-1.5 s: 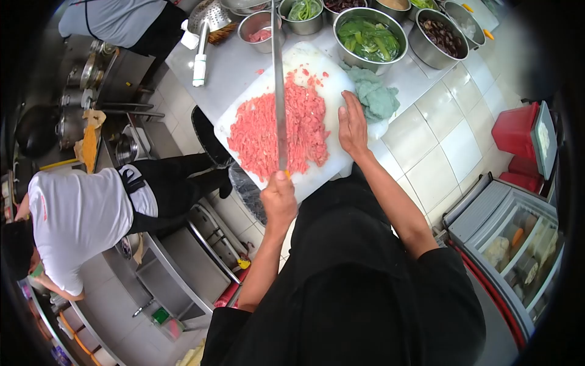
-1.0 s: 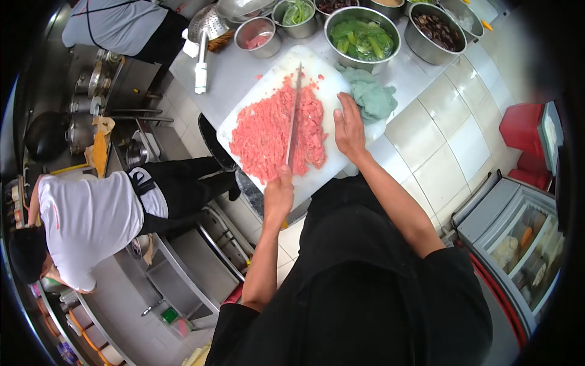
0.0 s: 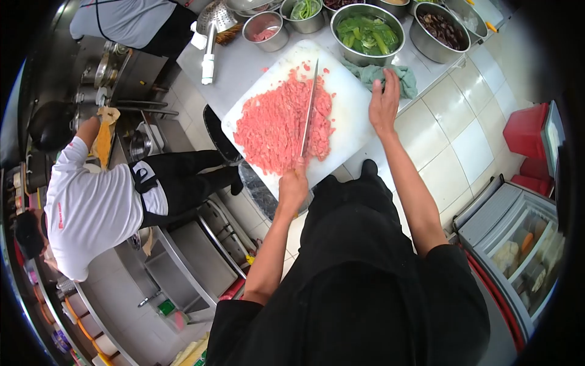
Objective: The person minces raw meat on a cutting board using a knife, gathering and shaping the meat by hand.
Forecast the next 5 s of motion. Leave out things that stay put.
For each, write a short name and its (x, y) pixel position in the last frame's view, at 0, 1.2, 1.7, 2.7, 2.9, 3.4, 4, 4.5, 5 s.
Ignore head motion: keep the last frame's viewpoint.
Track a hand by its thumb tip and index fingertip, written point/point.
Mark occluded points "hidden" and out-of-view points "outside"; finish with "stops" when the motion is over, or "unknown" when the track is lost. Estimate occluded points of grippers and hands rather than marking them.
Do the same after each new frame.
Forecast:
long knife with yellow handle: (306, 128) (304, 124) (301, 133) (296, 122) (317, 143) (288, 134) (262, 145) (268, 145) (301, 119)
left hand: (298, 157)/(299, 178) (295, 168)/(300, 190) (296, 177)/(299, 193) (291, 179)/(297, 194) (299, 181)/(297, 197) (277, 177)/(286, 201) (256, 186)/(273, 207) (265, 190)/(284, 210) (297, 170)/(302, 188)
right hand: (375, 80)/(384, 69) (352, 107)/(361, 91) unknown

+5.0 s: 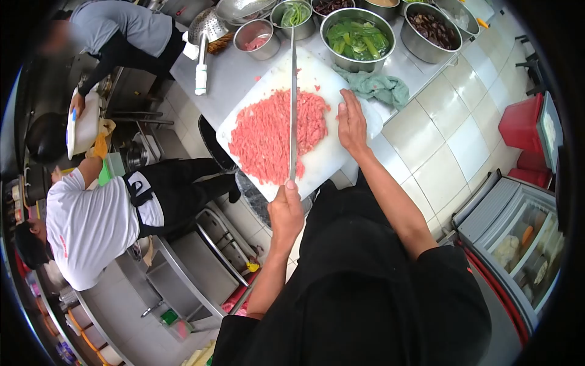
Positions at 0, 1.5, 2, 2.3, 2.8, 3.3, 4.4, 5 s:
long knife with yellow handle: (293, 128) (294, 141) (275, 123) (284, 133) (292, 138) (292, 133) (291, 135) (298, 126)
left hand: (292, 179)/(298, 197) (287, 178)/(289, 195) (274, 175)/(286, 195) (277, 173)/(284, 192) (283, 171)/(286, 191) (285, 177)/(290, 196) (285, 174)/(292, 192) (296, 173)/(299, 192)

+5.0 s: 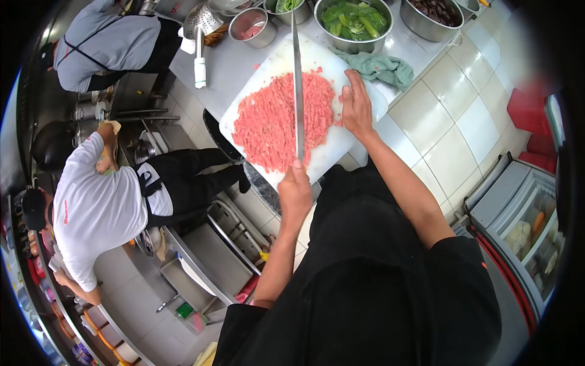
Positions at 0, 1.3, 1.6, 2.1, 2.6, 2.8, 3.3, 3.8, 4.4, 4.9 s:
long knife with yellow handle: (300, 112) (314, 137) (313, 134) (310, 136) (267, 129) (266, 133) (314, 140) (300, 129) (305, 130) (303, 134)
left hand: (300, 160)/(305, 180) (305, 184)/(307, 200) (301, 186)/(304, 202) (294, 177)/(298, 196) (271, 175)/(285, 193) (268, 175)/(284, 194) (301, 181)/(305, 196) (297, 180)/(305, 199) (297, 176)/(303, 194) (295, 171)/(300, 189)
right hand: (346, 88)/(348, 73) (353, 86)/(352, 72) (358, 85)/(354, 71) (359, 92)/(357, 77) (300, 100)/(310, 81) (299, 94)/(300, 78) (351, 87)/(347, 72) (351, 88)/(348, 74) (359, 103)/(356, 82) (332, 105)/(333, 86)

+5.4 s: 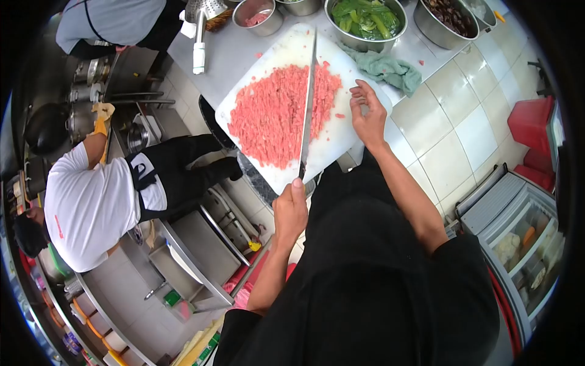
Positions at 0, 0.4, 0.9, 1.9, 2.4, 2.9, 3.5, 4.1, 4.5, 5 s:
long knife with yellow handle: (307, 126) (313, 130) (308, 137) (244, 147) (261, 132) (282, 134) (232, 173) (245, 149) (267, 134) (285, 138)
pile of minced raw meat: (281, 113) (281, 113) (281, 113) (281, 113) (281, 113) (276, 120) (283, 117) (287, 115) (298, 109) (288, 111)
left hand: (298, 180)/(302, 196) (305, 181)/(307, 196) (299, 182)/(305, 201) (250, 188)/(266, 200) (264, 176)/(282, 194) (276, 165)/(297, 187) (228, 196)/(243, 214) (237, 161)/(247, 183) (269, 161)/(273, 178) (298, 173)/(286, 181)
right hand: (355, 103)/(356, 84) (394, 84)/(398, 66) (414, 58)/(411, 52) (309, 67)/(307, 46) (300, 91)/(294, 72) (278, 101)/(269, 90) (309, 88)/(309, 68) (315, 92)/(320, 73) (324, 87)/(324, 73) (284, 109)/(275, 87)

